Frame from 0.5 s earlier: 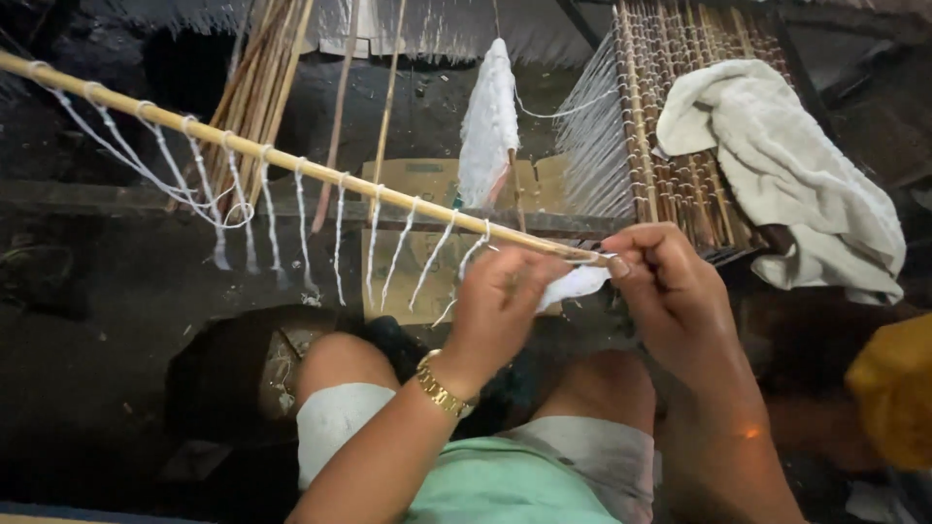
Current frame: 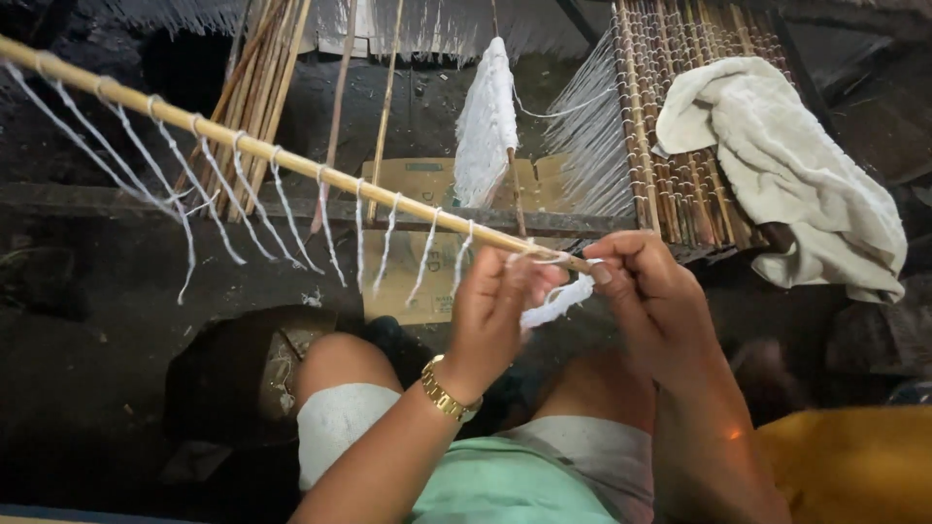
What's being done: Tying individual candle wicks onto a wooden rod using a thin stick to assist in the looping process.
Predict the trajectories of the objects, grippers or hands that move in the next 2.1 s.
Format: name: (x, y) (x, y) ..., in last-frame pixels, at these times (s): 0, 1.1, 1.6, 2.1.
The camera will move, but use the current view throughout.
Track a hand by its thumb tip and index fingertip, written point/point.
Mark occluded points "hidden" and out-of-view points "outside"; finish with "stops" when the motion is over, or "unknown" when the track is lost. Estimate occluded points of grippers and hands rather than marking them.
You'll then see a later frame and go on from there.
wooden rod with tied wicks: (284, 159) (244, 158) (179, 164) (255, 141)
small bundle of white wicks: (561, 298) (619, 312) (669, 281) (753, 230)
left hand: (528, 259)/(538, 272) (470, 251)/(492, 249) (470, 264)/(487, 256) (551, 281)/(562, 273)
right hand: (603, 265)/(591, 249) (739, 287)/(728, 280) (699, 177)/(707, 161) (581, 289)/(567, 266)

